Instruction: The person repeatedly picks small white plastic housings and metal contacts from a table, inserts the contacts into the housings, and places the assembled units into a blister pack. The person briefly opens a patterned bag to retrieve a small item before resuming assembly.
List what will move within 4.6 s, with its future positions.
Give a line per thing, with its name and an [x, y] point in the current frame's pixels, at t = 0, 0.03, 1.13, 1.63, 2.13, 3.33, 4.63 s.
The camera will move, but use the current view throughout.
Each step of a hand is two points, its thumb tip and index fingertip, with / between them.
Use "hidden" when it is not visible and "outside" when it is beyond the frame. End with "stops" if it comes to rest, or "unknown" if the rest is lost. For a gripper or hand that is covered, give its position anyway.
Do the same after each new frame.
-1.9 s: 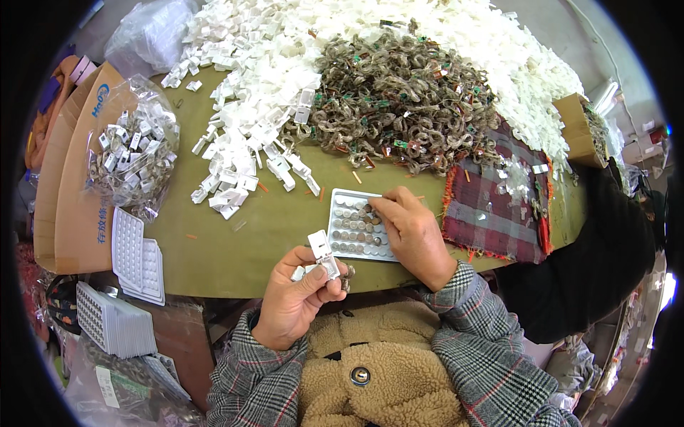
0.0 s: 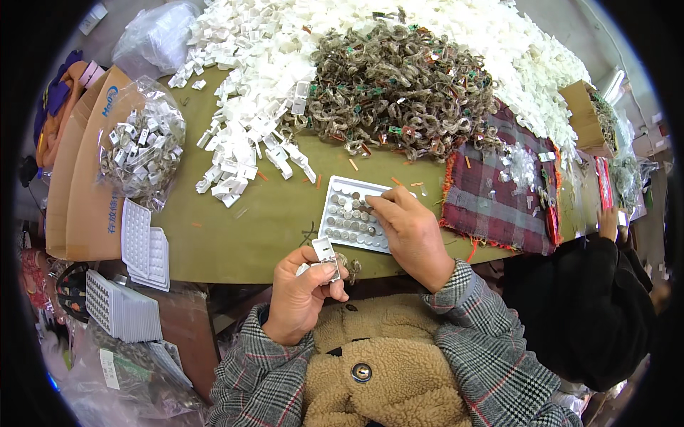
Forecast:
white plastic hinged housing: [326, 257] [326, 257] [329, 258] [340, 275] [342, 280] [389, 281] [366, 278]
coiled wire with small circuit board: [351, 268] [350, 268] [315, 258] [359, 290] hidden [378, 257] hidden
left hand: [328, 265]/[332, 260] [327, 264]/[332, 259] [327, 272]/[332, 264] [343, 289]/[349, 283] [323, 272]/[344, 270] [374, 279]/[388, 265] [357, 275]/[364, 263]
right hand: [380, 214]/[374, 203] [379, 214]/[374, 204] [338, 300]/[336, 277] [362, 264]/[355, 261] [351, 297]/[353, 283] [448, 240]/[447, 235] [381, 278]/[378, 271]

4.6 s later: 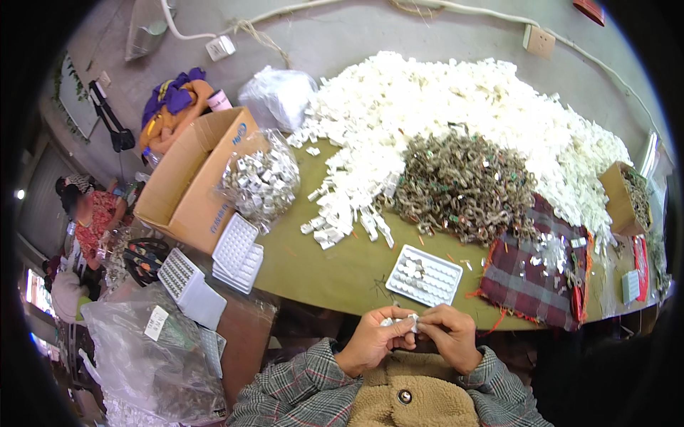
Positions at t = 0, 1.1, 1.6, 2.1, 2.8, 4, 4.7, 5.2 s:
white plastic hinged housing: hidden [373, 236] [399, 296] [377, 279] [368, 272] [413, 328] [407, 332] [402, 305]
coiled wire with small circuit board: hidden hidden hidden hidden [408, 239] [431, 301] [421, 323] [419, 311]
left hand: [407, 318]/[414, 313] [371, 244]/[371, 239] [397, 316]/[399, 291] [384, 284]/[376, 272] [361, 275]/[381, 273] [411, 332]/[420, 327] [412, 330]/[415, 316] [407, 316]/[408, 303]
right hand: [424, 325]/[423, 318] [464, 300]/[461, 291] [411, 283]/[405, 302] [392, 217]/[393, 217] [401, 242]/[400, 242] [442, 297]/[432, 295] [421, 319]/[421, 322] [424, 310]/[421, 308]

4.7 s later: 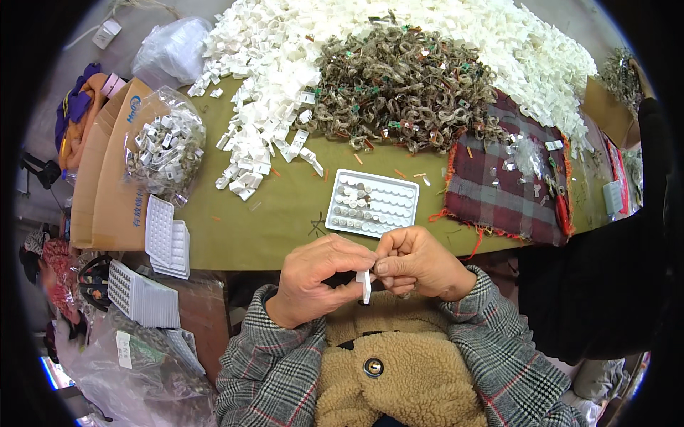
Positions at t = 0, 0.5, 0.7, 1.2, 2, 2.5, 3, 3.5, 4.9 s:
white plastic hinged housing: [364, 284] [351, 248] [348, 247] [347, 258] [343, 272] [344, 252] [346, 245] stops
coiled wire with small circuit board: [379, 267] [373, 253] [361, 256] [361, 264] [366, 271] [367, 271] [368, 271] [366, 269] [369, 275]
left hand: [370, 279]/[368, 262] [361, 261]/[358, 243] [358, 262]/[358, 244] [357, 271]/[360, 255] [361, 279]/[348, 265] [344, 263]/[356, 250] [348, 260]/[355, 245] stops
right hand: [378, 263]/[379, 265] [379, 250]/[375, 248] [368, 258]/[368, 255] [375, 282]/[363, 271] [372, 273]/[374, 266] [378, 273]/[375, 260] [392, 229]/[392, 221] [389, 213]/[382, 202] [369, 265]/[355, 252]

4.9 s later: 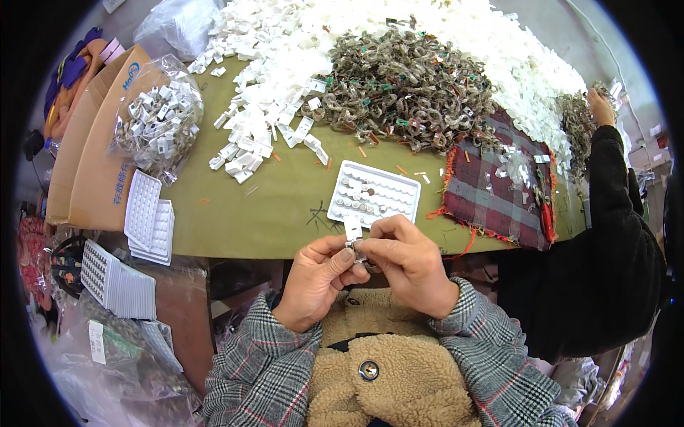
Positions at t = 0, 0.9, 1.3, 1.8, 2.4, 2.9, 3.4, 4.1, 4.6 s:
white plastic hinged housing: [354, 235] [338, 235] [348, 228] [338, 238] [350, 266] [374, 264] [401, 271] [363, 266] [370, 279]
coiled wire with small circuit board: [371, 267] [360, 262] [359, 272] [357, 285] [355, 301] hidden hidden hidden hidden
left hand: [345, 251]/[358, 235] [339, 243]/[344, 238] [340, 242]/[353, 233] [336, 253]/[345, 245] [340, 258]/[360, 256] [361, 251]/[375, 259] [394, 263]/[402, 259] [346, 259]/[365, 251] [359, 266]/[369, 261]
right hand: [371, 256]/[360, 242] [377, 202]/[377, 190] [363, 243]/[362, 230] [350, 276]/[343, 254] [358, 274]/[354, 254] [381, 280]/[389, 267] [489, 196]/[490, 196] [382, 269]/[375, 255] [385, 282]/[365, 260]

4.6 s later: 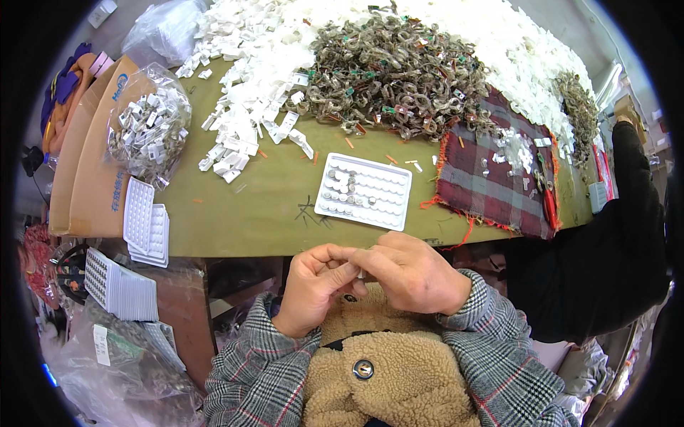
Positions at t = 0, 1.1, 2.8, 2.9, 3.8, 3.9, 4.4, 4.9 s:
white plastic hinged housing: [360, 274] [278, 242] [256, 186] [256, 189] [254, 192] [255, 193] hidden hidden
white plastic hinged housing: [305, 147] [309, 143] [271, 152] [270, 154] [265, 160] [264, 160] [229, 164] [226, 166]
coiled wire with small circuit board: hidden hidden [339, 119] [338, 114] [289, 170] [287, 173] [266, 148] [248, 177]
left hand: [349, 261]/[360, 256] [273, 212]/[291, 222] [276, 160]/[282, 145] [275, 160]/[280, 146] [269, 170]/[275, 160] [269, 170]/[276, 162] [231, 174]/[239, 163] [229, 179]/[239, 169]
right hand: [376, 277]/[353, 255] [319, 150]/[329, 143] [337, 107]/[344, 106] [340, 103]/[346, 103] [289, 164]/[283, 152] [286, 166]/[281, 155] [260, 137]/[262, 138] [254, 174]/[245, 164]

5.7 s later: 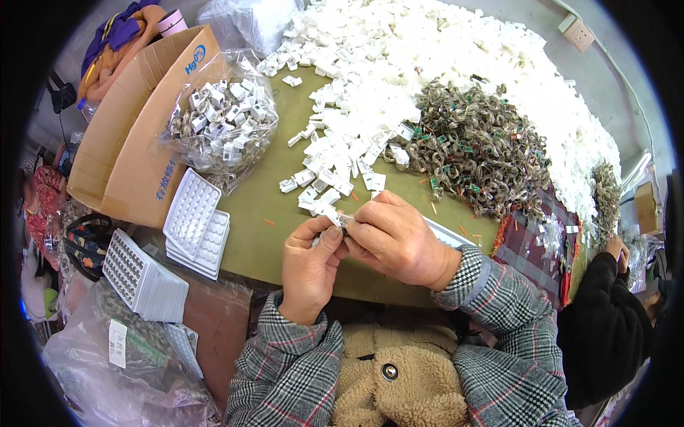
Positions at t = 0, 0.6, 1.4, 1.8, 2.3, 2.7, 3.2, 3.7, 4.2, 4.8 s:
white plastic hinged housing: hidden [306, 245] hidden hidden hidden [352, 252] [353, 247] [361, 254] [358, 261] hidden
white plastic hinged housing: [335, 218] [327, 231] [350, 218] [359, 223] [365, 232] [367, 232] [370, 228] [385, 232] [383, 240] [348, 231]
coiled wire with small circuit board: [361, 228] [370, 233] [376, 230] [378, 229] [384, 237] [385, 236] [388, 233] hidden hidden [380, 238]
left hand: [334, 230]/[337, 218] [339, 236]/[330, 225] [344, 227]/[356, 220] [356, 234]/[365, 221] [364, 242]/[371, 230] [364, 242]/[374, 231] [366, 237]/[375, 226] [374, 245]/[385, 232] [373, 254]/[384, 240] [348, 236]/[356, 226]
right hand: [352, 242]/[358, 235] [356, 237]/[357, 229] [367, 237]/[361, 227] [444, 258]/[446, 253] [439, 245]/[437, 231] [440, 247]/[439, 240] [431, 237]/[423, 228] [419, 250]/[416, 240] [401, 248]/[395, 229] [431, 229]/[427, 219]

